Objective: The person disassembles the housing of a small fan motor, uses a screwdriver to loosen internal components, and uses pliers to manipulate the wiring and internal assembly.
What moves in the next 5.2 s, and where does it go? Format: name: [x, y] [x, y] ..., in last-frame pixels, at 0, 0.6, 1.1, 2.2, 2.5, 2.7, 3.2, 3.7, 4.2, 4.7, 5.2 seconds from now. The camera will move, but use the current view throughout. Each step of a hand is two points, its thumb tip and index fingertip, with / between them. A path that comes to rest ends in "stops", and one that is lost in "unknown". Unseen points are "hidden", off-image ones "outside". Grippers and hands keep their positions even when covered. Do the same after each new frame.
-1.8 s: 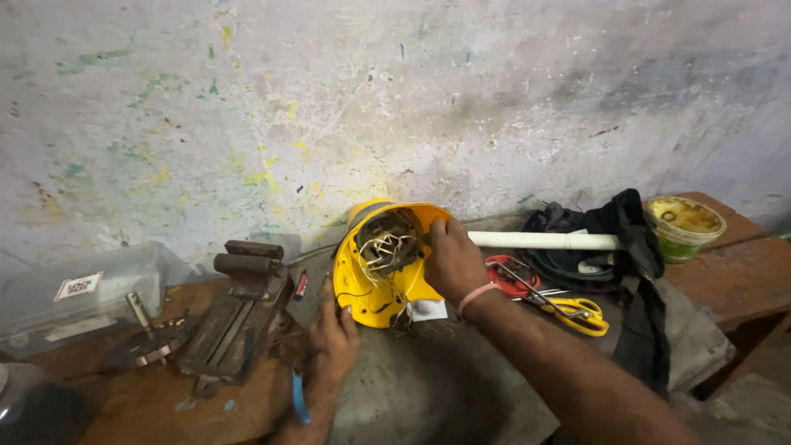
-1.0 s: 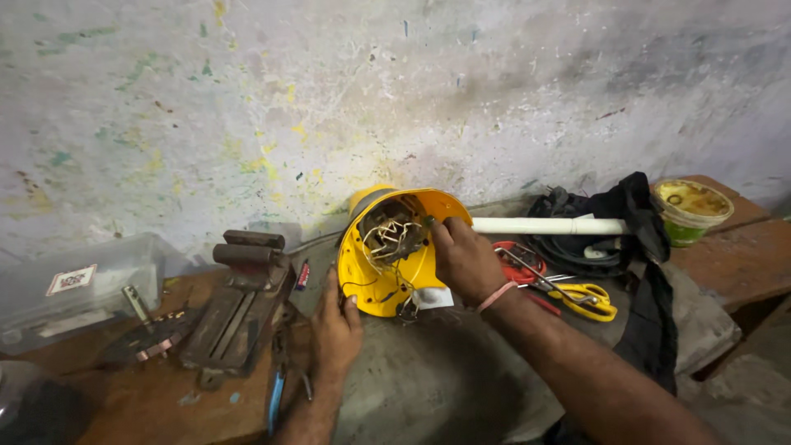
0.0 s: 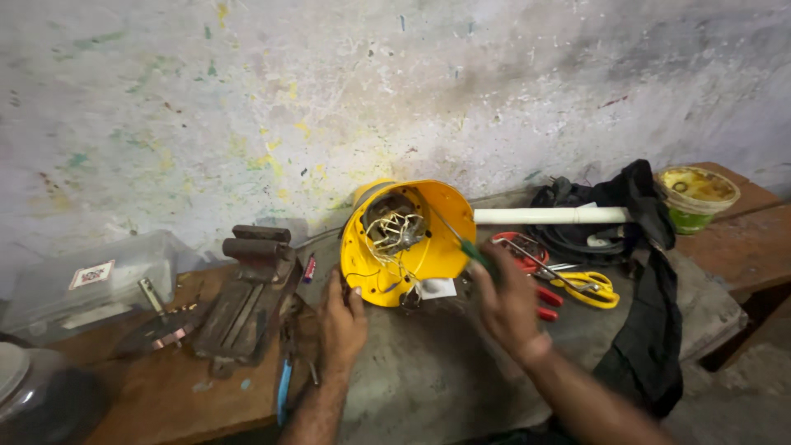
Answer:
yellow motor housing: [404, 242] [414, 241] [402, 245] [403, 246] [406, 244] [402, 243] [402, 242] [407, 240] [401, 227] [386, 241] [391, 232]
green-handled screwdriver: [470, 250] [498, 342] [494, 372] [494, 372] [494, 372] [494, 372] [494, 372] [494, 372] hidden hidden hidden
left hand: [356, 292]/[336, 268] [338, 265]/[316, 250] [406, 165]/[402, 198] [367, 298]/[357, 293] [365, 300]/[359, 296] [370, 292]/[369, 283] [345, 202]/[369, 195] [354, 194]/[376, 187] [347, 241]/[374, 251] [342, 280]/[359, 285] [418, 297]/[363, 261]
right hand: [476, 267]/[486, 248] [512, 349]/[508, 321] [446, 257]/[461, 238] [453, 250]/[467, 237] [453, 248]/[468, 235] [452, 247]/[468, 236] [453, 247]/[469, 237] [455, 244]/[469, 229] [469, 201]/[469, 182] [453, 191]/[447, 179] [400, 290]/[405, 260]

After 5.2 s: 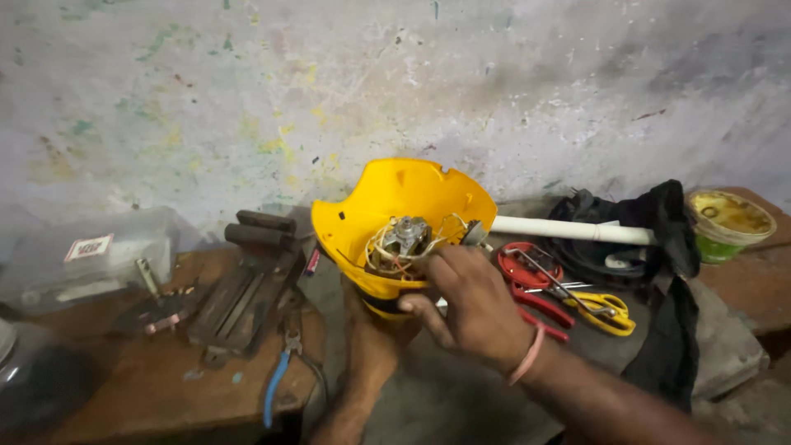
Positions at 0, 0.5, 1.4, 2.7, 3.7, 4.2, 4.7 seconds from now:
left hand: [423, 309]/[367, 265] [424, 314]/[370, 270] [383, 331]/[367, 296] [390, 330]/[379, 299] [386, 315]/[372, 280] [407, 373]/[401, 350] [359, 406]/[354, 403]
right hand: [406, 305]/[415, 273] [413, 306]/[424, 268] [464, 242]/[470, 229] [706, 388]/[694, 381] [492, 316]/[482, 305] [455, 378]/[448, 356] [386, 423]/[378, 396]

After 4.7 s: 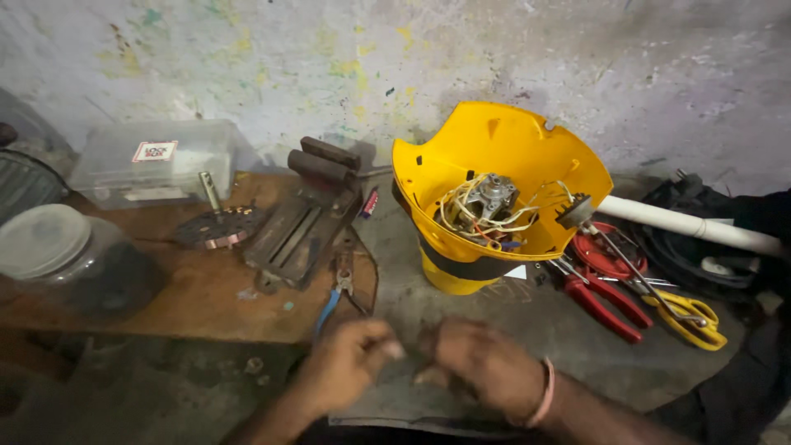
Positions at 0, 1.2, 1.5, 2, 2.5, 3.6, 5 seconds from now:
blue-handled pliers: [342, 293] [382, 362] [439, 345] [557, 232] [478, 204] [512, 206] [545, 222]
left hand: [398, 355]/[392, 350] [368, 369]/[358, 361] [352, 302]/[365, 299] [406, 291]/[412, 275] [417, 283]/[433, 281] [433, 279]/[443, 274] [443, 286]/[452, 277]
right hand: [428, 382]/[425, 354] [380, 384]/[382, 357] [429, 373]/[423, 361] [668, 164]/[586, 193] [609, 122]/[500, 121] [669, 145]/[576, 139] [708, 173]/[650, 114]

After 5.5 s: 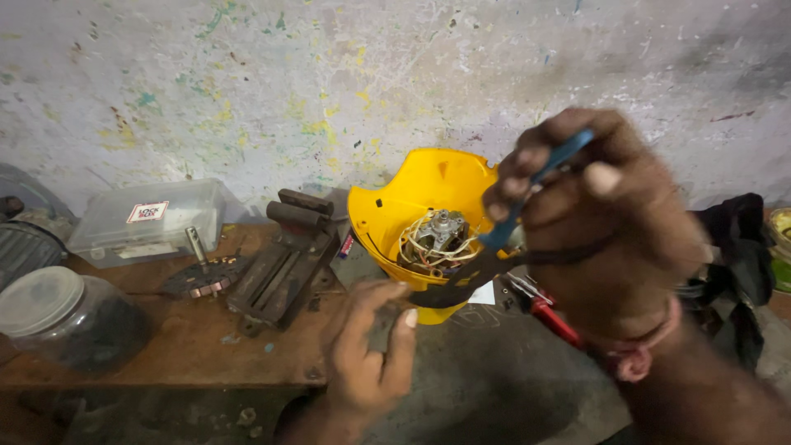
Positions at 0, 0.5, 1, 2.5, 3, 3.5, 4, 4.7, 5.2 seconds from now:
yellow motor housing: [435, 235] [441, 229] [430, 224] [440, 245] [443, 248] [444, 249] [446, 250] [441, 247] [437, 229]
blue-handled pliers: [513, 229] [556, 180] [493, 206] [491, 303] [478, 307] [470, 308] [455, 316] [569, 306] hidden
left hand: [410, 312]/[401, 281] [445, 308]/[434, 269] [439, 302]/[429, 278] [420, 351]/[429, 335] [425, 356]/[431, 345] [426, 360]/[430, 348] [425, 357]/[430, 348] [418, 343]/[427, 331] [431, 298]/[427, 280]
right hand: [609, 175]/[569, 153] [676, 114]/[627, 98] [541, 158]/[505, 143] [504, 312]/[470, 298] [488, 311]/[458, 301] [480, 317]/[449, 300] [474, 321]/[482, 329] [584, 318]/[557, 292] [642, 284]/[644, 275]

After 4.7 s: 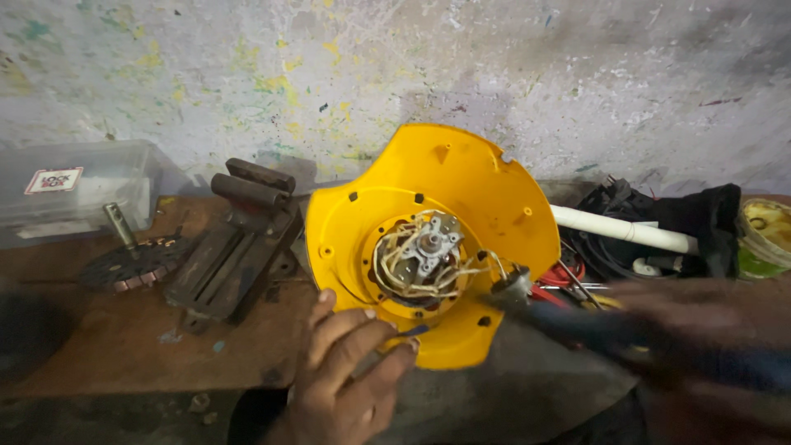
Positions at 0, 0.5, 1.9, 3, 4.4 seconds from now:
yellow motor housing: [430, 247] [428, 228] [443, 245] [442, 250] [436, 253]
green-handled screwdriver: hidden hidden hidden [542, 338] [492, 322]
blue-handled pliers: [581, 329] hidden [637, 293] stops
left hand: [397, 362]/[410, 350] [416, 313]/[414, 292] [418, 329]/[408, 286] [414, 365]/[412, 365] [413, 372]/[408, 366]
right hand: [607, 353]/[575, 318] [635, 285]/[639, 276] [459, 254]/[446, 234] [632, 328]/[565, 318] [493, 345]/[528, 302]

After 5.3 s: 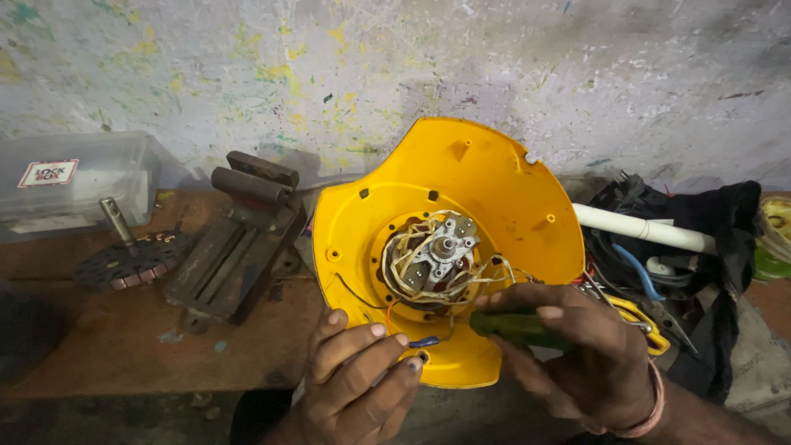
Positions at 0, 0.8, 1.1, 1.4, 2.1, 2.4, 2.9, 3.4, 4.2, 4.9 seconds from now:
yellow motor housing: [445, 251] [447, 251] [447, 251] [442, 253] [432, 209] [418, 209] [413, 232] [408, 249] [413, 226] [414, 224]
green-handled screwdriver: [504, 325] [508, 319] [508, 322] [503, 327] [499, 236] [468, 222] [464, 225] [458, 223] [462, 237] [472, 230]
left hand: [420, 376]/[418, 371] [423, 375]/[418, 371] [424, 374]/[420, 373] [420, 371]/[416, 370] [415, 308]/[415, 289] [413, 309]/[414, 287] [412, 310]/[413, 287] [411, 318]/[414, 283] [441, 320]/[362, 248] [435, 319]/[367, 247]
right hand: [506, 353]/[549, 307] [503, 345]/[547, 303] [504, 344]/[549, 303] [501, 343]/[540, 305] [473, 261]/[488, 182] [471, 249]/[449, 176] [439, 244]/[428, 182] [437, 249]/[431, 183] [452, 261]/[422, 203] [459, 243]/[428, 196]

